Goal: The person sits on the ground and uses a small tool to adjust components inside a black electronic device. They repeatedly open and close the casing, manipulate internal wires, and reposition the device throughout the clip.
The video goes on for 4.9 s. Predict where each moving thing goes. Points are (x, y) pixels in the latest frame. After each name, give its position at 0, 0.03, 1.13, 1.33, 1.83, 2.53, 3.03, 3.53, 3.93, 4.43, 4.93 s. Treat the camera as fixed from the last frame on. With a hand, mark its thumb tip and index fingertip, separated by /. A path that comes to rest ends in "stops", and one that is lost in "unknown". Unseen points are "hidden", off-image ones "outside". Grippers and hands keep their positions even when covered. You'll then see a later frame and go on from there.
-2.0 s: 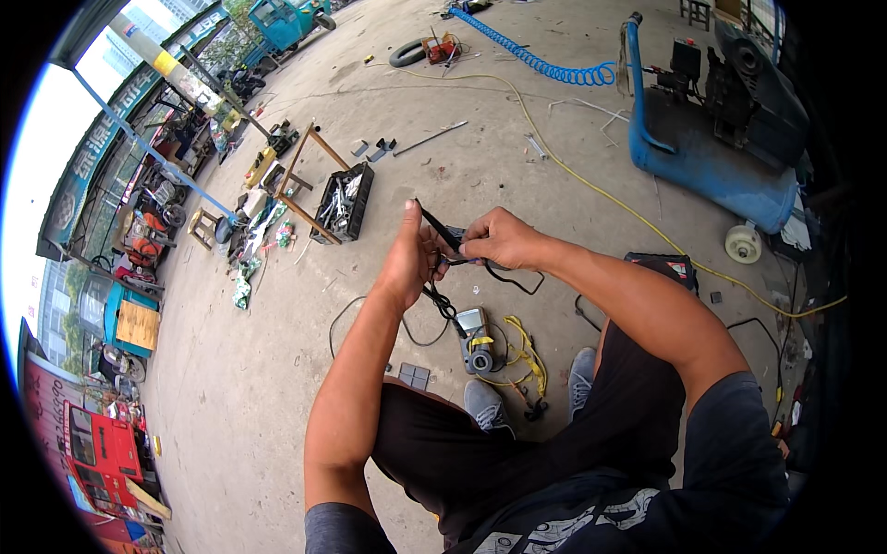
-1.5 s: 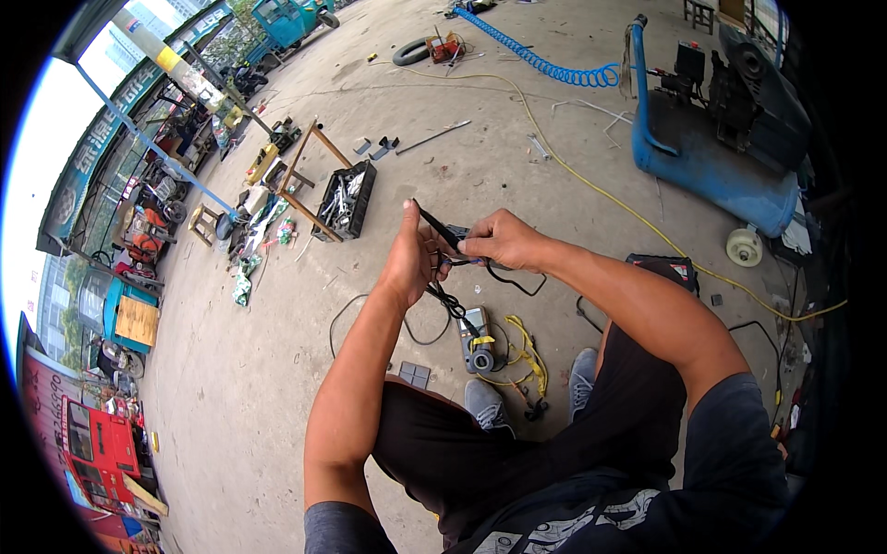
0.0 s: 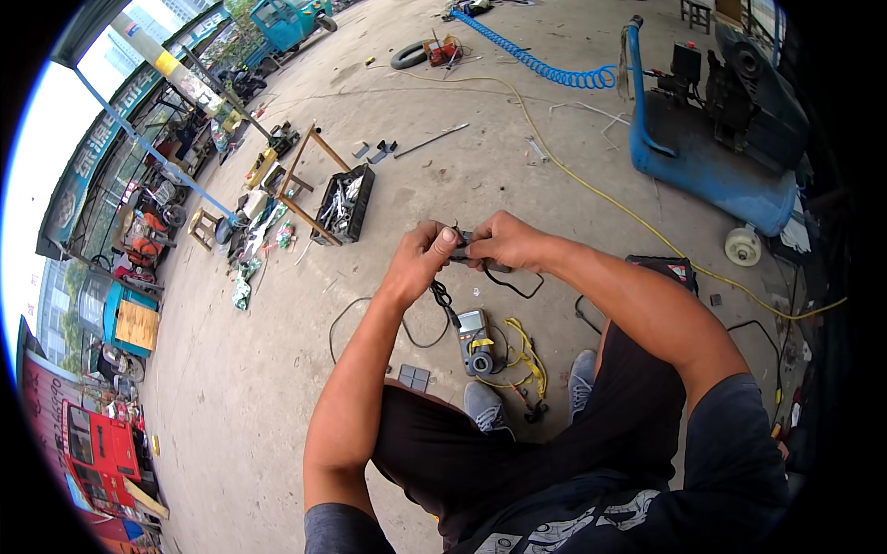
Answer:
black power cord with plug: (439, 291) (440, 291) (453, 289) (450, 292) (467, 290) (465, 303) stops
strip of black electrical tape: (456, 235) (462, 238) (473, 282) (475, 284) (474, 286) (475, 294) (472, 284) (472, 289) (465, 283) (467, 276) (465, 249)
left hand: (454, 232)/(451, 243) (459, 239)/(453, 243) (462, 251)/(460, 257) (465, 265)/(462, 261) (457, 270)/(456, 262) (462, 276)/(463, 270) (455, 263)/(452, 260) (457, 270)/(456, 261) (463, 271)/(457, 257) (460, 267)/(463, 252) (457, 258)/(450, 240)
right hand: (470, 254)/(473, 261) (470, 252)/(473, 259) (477, 263)/(478, 260) (476, 267)/(479, 264) (478, 274)/(471, 259) (483, 280)/(471, 262) (477, 271)/(469, 250) (480, 281)/(473, 256) (478, 286)/(471, 260) (477, 287)/(471, 262) (470, 261)/(472, 253)

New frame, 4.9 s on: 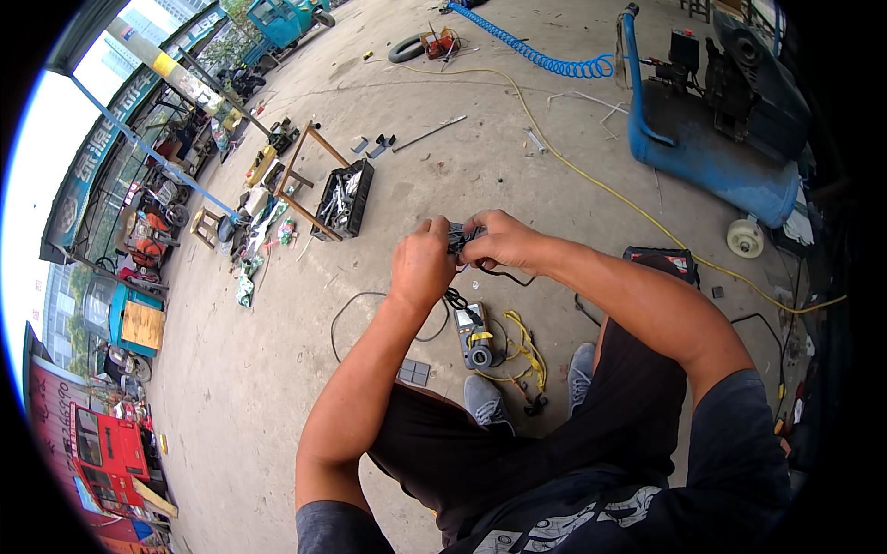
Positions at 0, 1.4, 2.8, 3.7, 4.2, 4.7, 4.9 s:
right hand: (463, 256)/(465, 247) (456, 235)/(465, 245) (455, 243)/(451, 240) (471, 258)/(462, 253) (468, 251)/(458, 239) stops

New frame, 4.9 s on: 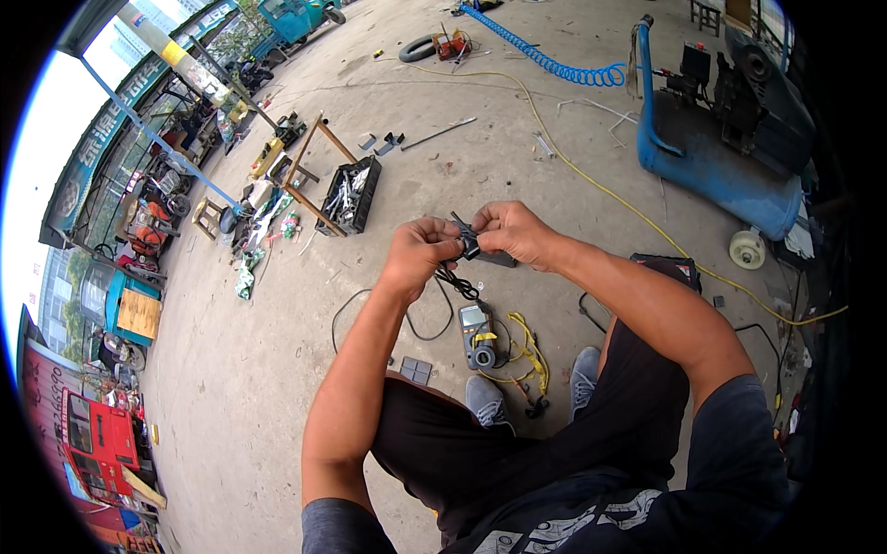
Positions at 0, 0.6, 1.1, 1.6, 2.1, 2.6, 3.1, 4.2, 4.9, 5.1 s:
black power cord with plug: (457, 283) (462, 283) (466, 288) (471, 288) (475, 276) (475, 268) (473, 282) (464, 288) stops
left hand: (460, 246)/(459, 233) (460, 248)/(460, 242) (456, 246)/(454, 240) (457, 246)/(454, 236) (462, 248)/(461, 253) (462, 251)/(459, 252) (465, 250)/(463, 233) (467, 253)/(467, 241) (465, 250)/(460, 245) (460, 249)/(457, 245)

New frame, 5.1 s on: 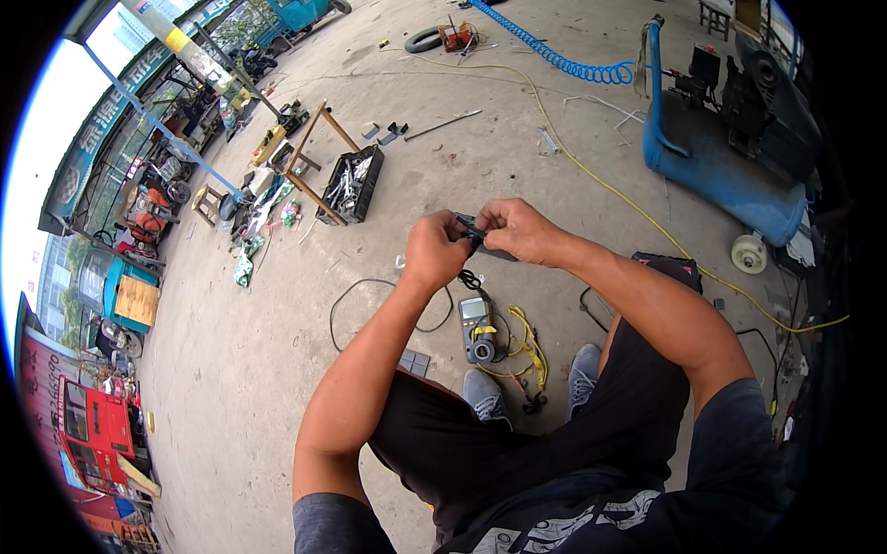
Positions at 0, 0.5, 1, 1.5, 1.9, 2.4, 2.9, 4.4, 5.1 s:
left hand: (464, 241)/(460, 236) (462, 239)/(457, 229) (459, 237)/(455, 229) (456, 237)/(453, 228) (460, 240)/(454, 230) (459, 238)/(453, 228) (462, 234)/(446, 206) (465, 246)/(458, 239) (468, 240)/(461, 238)
right hand: (487, 241)/(480, 235) (486, 242)/(480, 234) (486, 242)/(480, 232) (487, 241)/(480, 232) (486, 238)/(479, 230) (485, 239)/(479, 232) (478, 218)/(484, 241) (481, 229)/(484, 236) (486, 226)/(488, 227)

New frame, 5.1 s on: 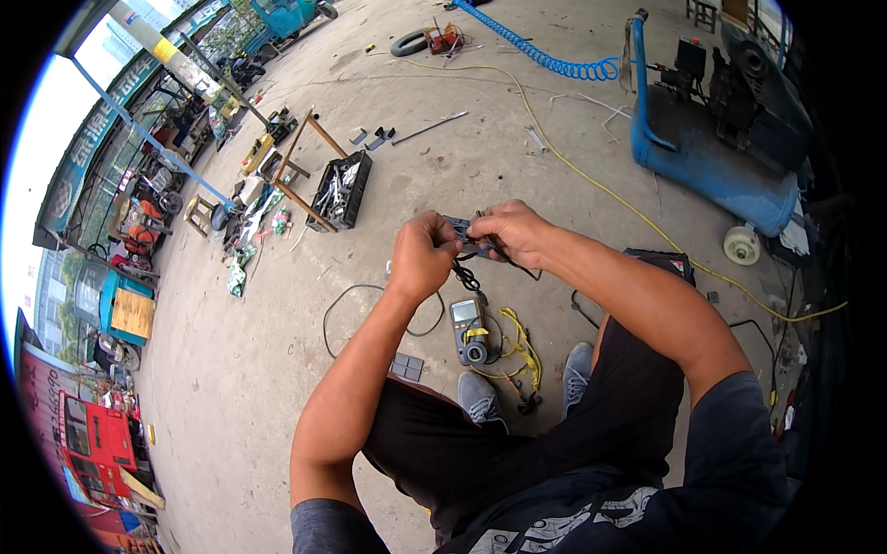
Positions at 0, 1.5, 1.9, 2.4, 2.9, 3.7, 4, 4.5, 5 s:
black power cord with plug: (464, 276) (467, 288) (471, 282) (473, 279) (454, 283) (464, 282) (451, 295) (446, 292) (440, 292)
right hand: (471, 230)/(474, 231) (468, 227)/(462, 211) (472, 233)/(462, 211) (470, 236)/(462, 226) (470, 236)/(464, 228) (474, 249)/(464, 232) (471, 246)/(465, 229) (474, 250)/(467, 234) (472, 241)/(469, 241)

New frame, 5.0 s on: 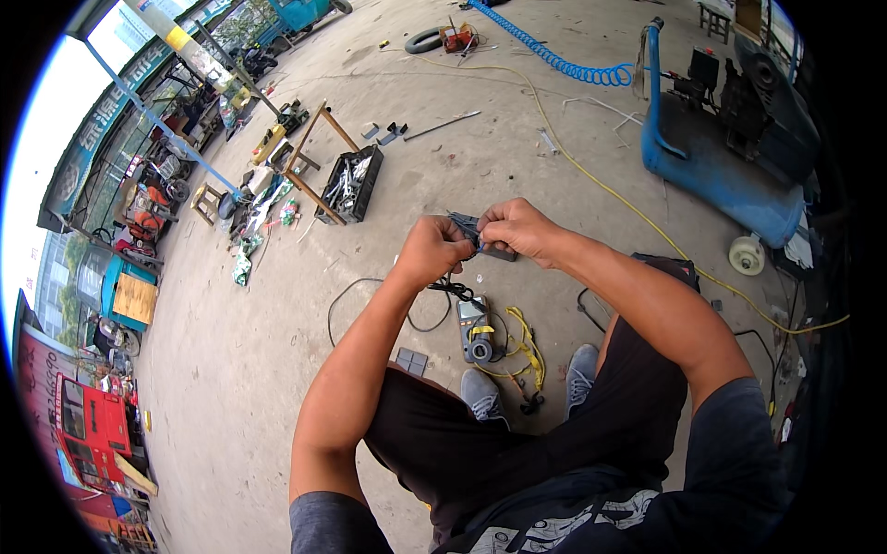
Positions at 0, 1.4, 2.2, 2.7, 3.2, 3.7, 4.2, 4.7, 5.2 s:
right hand: (484, 237)/(481, 237) (482, 235)/(478, 223) (477, 231)/(470, 219) (480, 235)/(482, 236) (478, 242)/(483, 246) (476, 235)/(482, 242) (477, 233)/(477, 236) stops

